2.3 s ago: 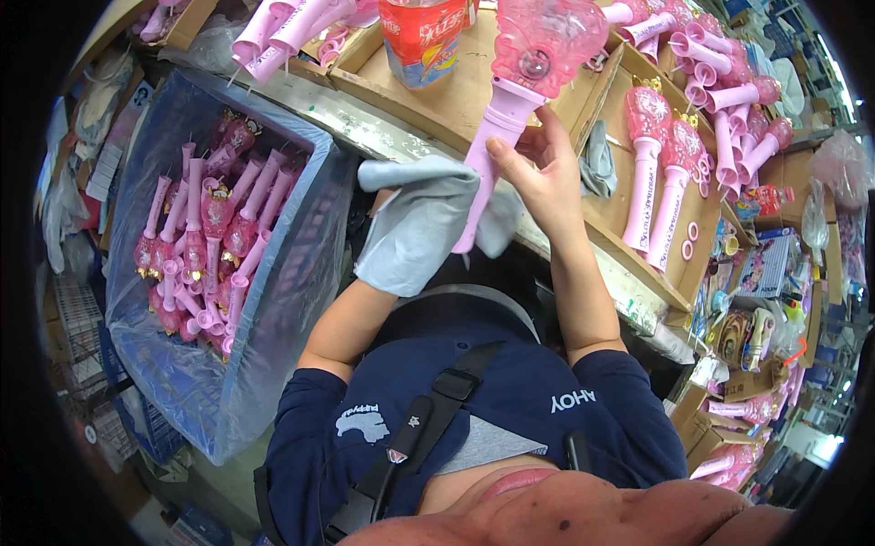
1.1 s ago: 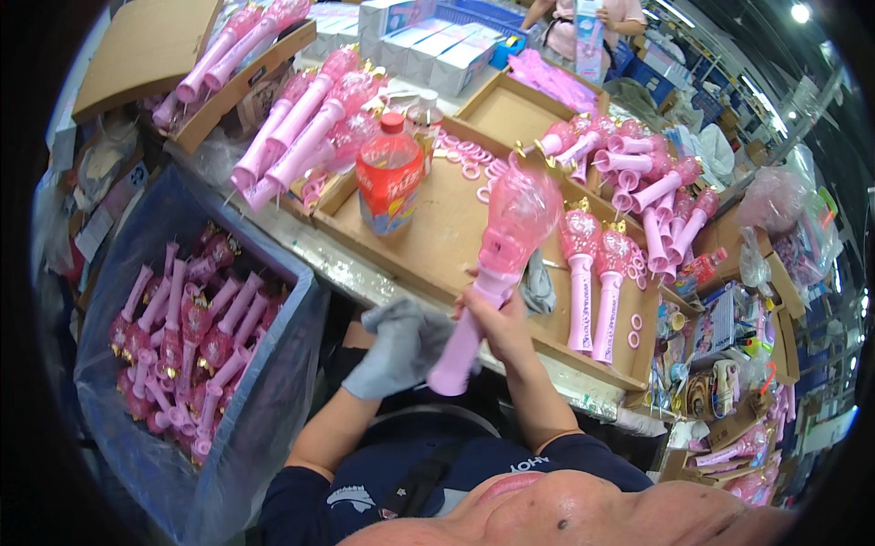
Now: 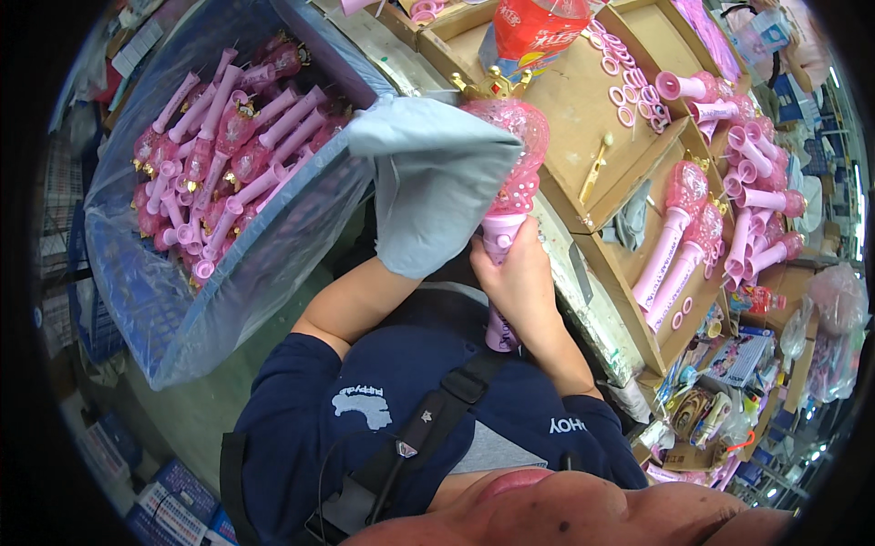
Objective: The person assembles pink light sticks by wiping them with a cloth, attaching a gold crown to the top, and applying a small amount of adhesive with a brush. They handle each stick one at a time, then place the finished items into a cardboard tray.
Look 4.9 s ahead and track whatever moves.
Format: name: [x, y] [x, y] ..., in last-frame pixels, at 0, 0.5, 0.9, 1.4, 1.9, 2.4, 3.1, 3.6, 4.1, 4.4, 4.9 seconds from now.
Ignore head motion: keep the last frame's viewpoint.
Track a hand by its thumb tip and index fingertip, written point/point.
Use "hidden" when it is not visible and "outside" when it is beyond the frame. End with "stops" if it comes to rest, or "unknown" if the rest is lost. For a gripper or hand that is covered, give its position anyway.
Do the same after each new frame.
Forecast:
grey wiping cloth: [431, 177] [420, 179] [402, 189] [398, 149] [270, 169] [293, 160] [232, 202] [165, 222] [184, 222] [175, 213] [346, 150]
pink light stick with gold crown: [505, 218] [495, 224] [494, 229] [505, 200] [677, 52] stops
pink light stick with gold crown: hidden hidden hidden hidden hidden hidden hidden [263, 174] [311, 153] [261, 86] [364, 109]
left hand: [483, 155]/[484, 140] [422, 121]/[422, 122] [439, 93]/[482, 92] [420, 70]/[453, 66] [242, 113]/[271, 100] [264, 108]/[303, 90] [187, 164]/[211, 144] [169, 185]/[159, 174] [196, 180]/[203, 180] [153, 184]/[166, 196] [415, 107]/[422, 118]
right hand: [474, 241]/[509, 226] [467, 246]/[503, 230] [519, 256]/[469, 253] [535, 328]/[514, 280] [685, 36]/[675, 44] [555, 308]/[546, 300] [574, 353]/[580, 356] [292, 148]/[286, 146] [274, 213]/[270, 211] [289, 70]/[267, 26] [439, 211]/[458, 176]

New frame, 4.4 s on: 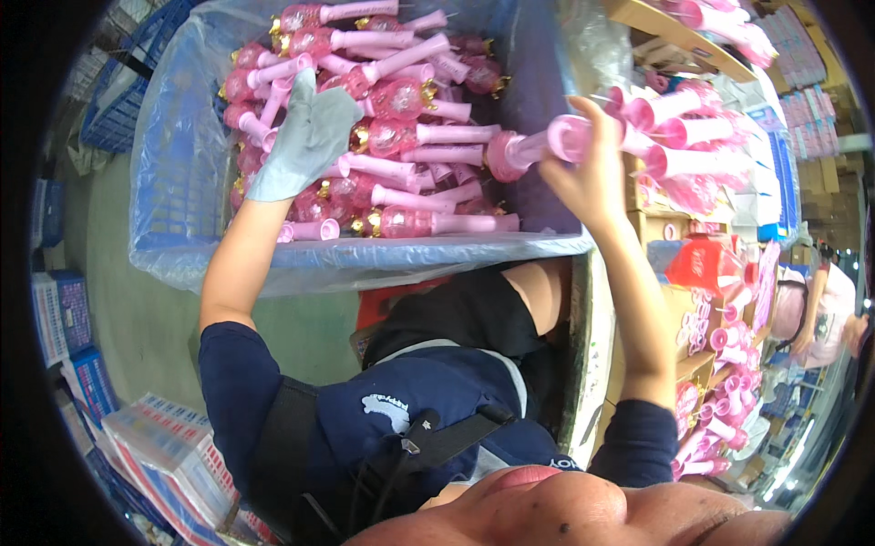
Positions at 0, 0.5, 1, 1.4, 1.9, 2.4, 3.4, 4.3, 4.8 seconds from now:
grey wiping cloth: [308, 136] [544, 264] [554, 278] [546, 281] [567, 330] [576, 355] [556, 358] [603, 375] [603, 358]
pink light stick with gold crown: [533, 149] [584, 250] [594, 255] [588, 243] [624, 374] [630, 382] [662, 378] [702, 378] [708, 367]
left hand: [308, 83]/[312, 110] [609, 276]/[603, 281] [590, 298]/[586, 290] [581, 279]/[581, 281] [614, 348]/[625, 325] [583, 379]/[602, 373] [572, 383]/[586, 378] [648, 363]/[637, 389] [650, 358]/[646, 375]
right hand: [550, 149]/[575, 98] [549, 338]/[583, 328] [524, 337]/[545, 317] [517, 349]/[515, 327] [646, 398]/[679, 354] [674, 374]/[694, 364] [713, 375]/[719, 371] [739, 378]/[737, 346] [681, 389]/[684, 370]

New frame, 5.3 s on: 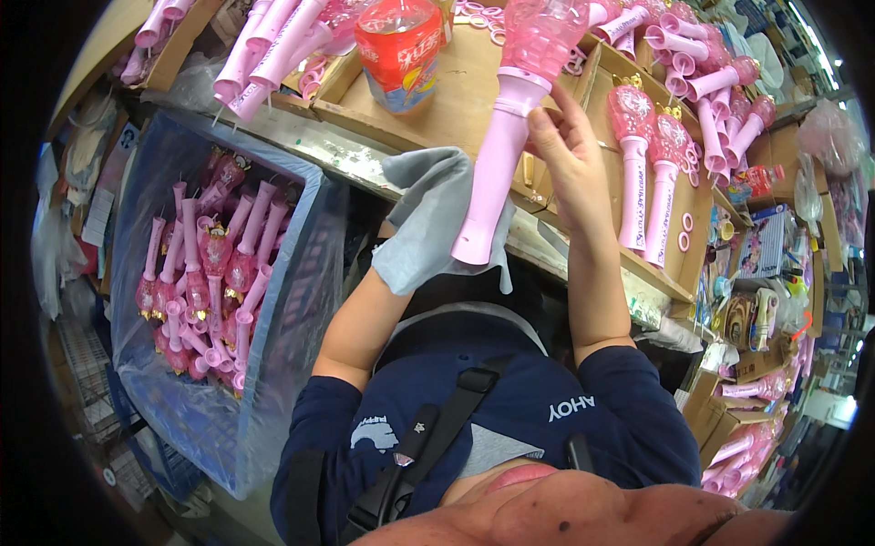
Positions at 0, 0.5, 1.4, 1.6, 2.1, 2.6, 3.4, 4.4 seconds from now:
grey wiping cloth: [428, 218] [438, 237] [384, 227] [361, 223] [385, 235] [378, 228] [373, 216] [372, 214]
pink light stick with gold crown: [520, 93] [526, 129] [469, 228] [466, 246] [467, 233] [463, 248] [469, 241] [474, 249]
left hand: [500, 201]/[501, 203] [485, 225]/[483, 204] [375, 153]/[430, 152] [358, 154]/[402, 143] [376, 175]/[386, 148] [409, 160]/[427, 141] [448, 169]/[445, 146] [385, 146]/[438, 134]
right hand: [535, 112]/[541, 84] [515, 151]/[509, 124] [450, 230]/[463, 195] [433, 265]/[458, 218] [434, 248]/[473, 222] [485, 206]/[428, 261] [448, 262]/[479, 220] [453, 275]/[460, 230]

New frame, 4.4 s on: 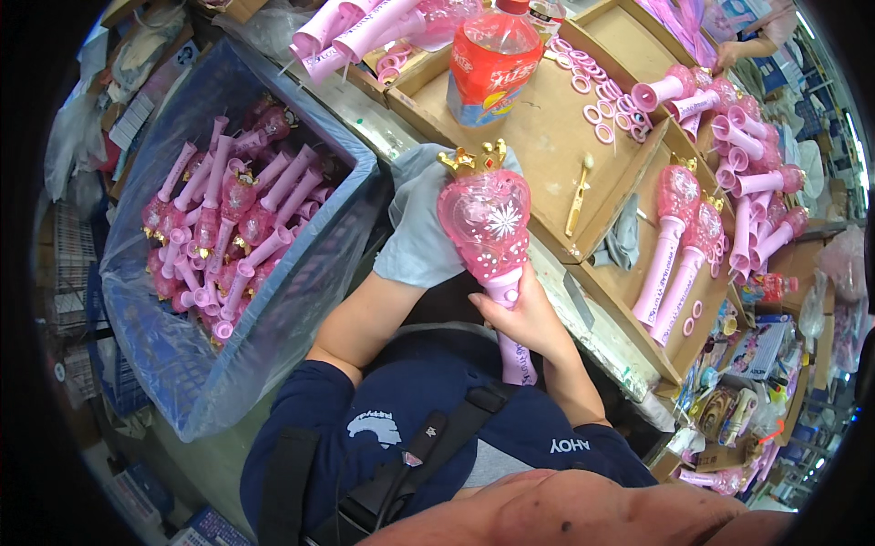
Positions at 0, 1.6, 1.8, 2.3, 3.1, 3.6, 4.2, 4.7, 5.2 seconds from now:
grey wiping cloth: [417, 218] [411, 256] [419, 243] [405, 236] [365, 213] [343, 223] [215, 275] [189, 285] [178, 279]
pink light stick with gold crown: [503, 281] [505, 296] [509, 302] [509, 305] [695, 137] [664, 45] [620, 19] stops
left hand: [451, 157]/[504, 162] [465, 222]/[510, 218] [474, 244]/[475, 235] [451, 209]/[466, 198] [333, 154]/[395, 154] [359, 186]/[349, 175] [216, 252]/[201, 232] [196, 259]/[195, 256] [185, 234]/[183, 244]
right hand: [474, 299]/[492, 258] [456, 315]/[474, 261] [486, 325]/[499, 283] [485, 330]/[502, 291] [724, 162]/[691, 128] [648, 116]/[628, 105] [670, 32]/[664, 28] [282, 238]/[273, 236] [276, 266]/[278, 261]

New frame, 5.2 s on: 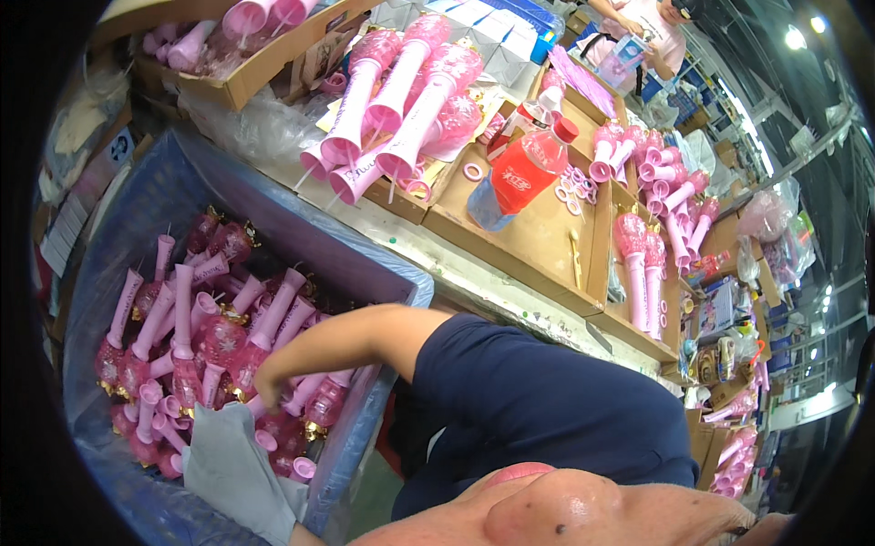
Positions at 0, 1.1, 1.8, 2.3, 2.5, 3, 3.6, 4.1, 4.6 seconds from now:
grey wiping cloth: [235, 471] [531, 350] [444, 351] [535, 363] [544, 377] [546, 356] [544, 368] [533, 384] [509, 368]
pink light stick with gold crown: [254, 407] [512, 305] [438, 309] [558, 321] [583, 326] [579, 317] [592, 292] [600, 291] [592, 311]
left hand: [218, 412]/[218, 425] [509, 325]/[537, 291] [451, 321]/[447, 306] [576, 351]/[560, 332] [585, 375]/[563, 343] [587, 358]/[567, 339] [579, 351]/[572, 324] [562, 375]/[574, 350] [550, 362]/[538, 357]
right hand: [283, 408]/[280, 401] [554, 408]/[517, 401] [498, 383]/[495, 345] [615, 314]/[592, 257] [631, 286]/[596, 234] [618, 273]/[604, 228] [624, 250]/[617, 223] [657, 253]/[604, 217] [670, 294]/[611, 257]

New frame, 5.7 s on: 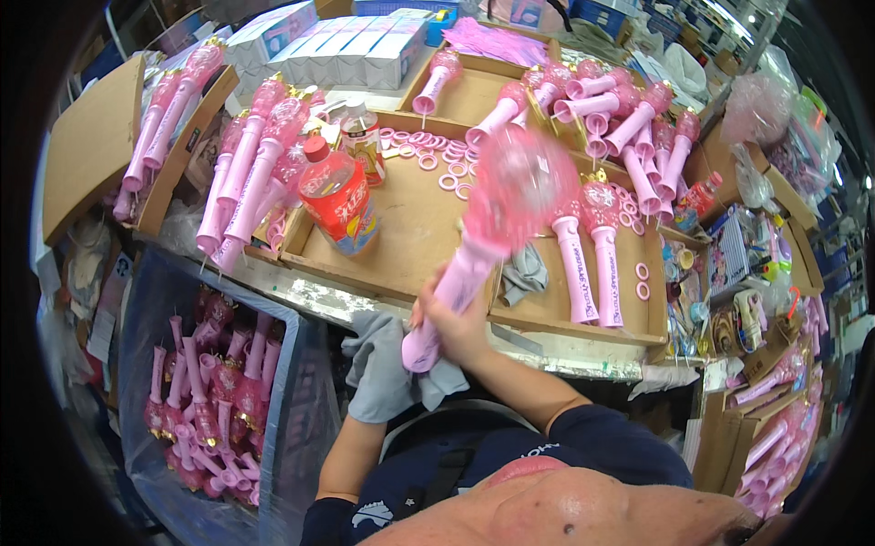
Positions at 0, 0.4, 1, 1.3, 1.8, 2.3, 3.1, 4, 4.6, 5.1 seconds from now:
grey wiping cloth: [387, 366] [370, 349] [338, 368] [341, 367] [322, 373] [324, 378] [335, 384] [326, 364] [328, 357] [327, 347]
pink light stick with gold crown: [479, 253] [470, 214] [406, 364] [405, 362] [402, 378] [413, 380] [406, 372] [405, 357] [416, 356] [429, 365]
left hand: [397, 324]/[419, 332] [322, 302]/[387, 290] [292, 320]/[318, 285] [340, 309]/[323, 297] [305, 313]/[343, 294] [334, 322]/[350, 290] [320, 320]/[339, 293] [342, 305]/[350, 282] [318, 294]/[351, 264] [320, 284]/[333, 278]
right hand: [420, 291]/[434, 267] [450, 276]/[464, 242] [411, 384]/[414, 343] [413, 385]/[419, 348] [415, 402]/[410, 367] [417, 415]/[398, 399] [403, 387]/[411, 353] [404, 384]/[411, 346] [408, 383]/[412, 343] [468, 352]/[432, 381]

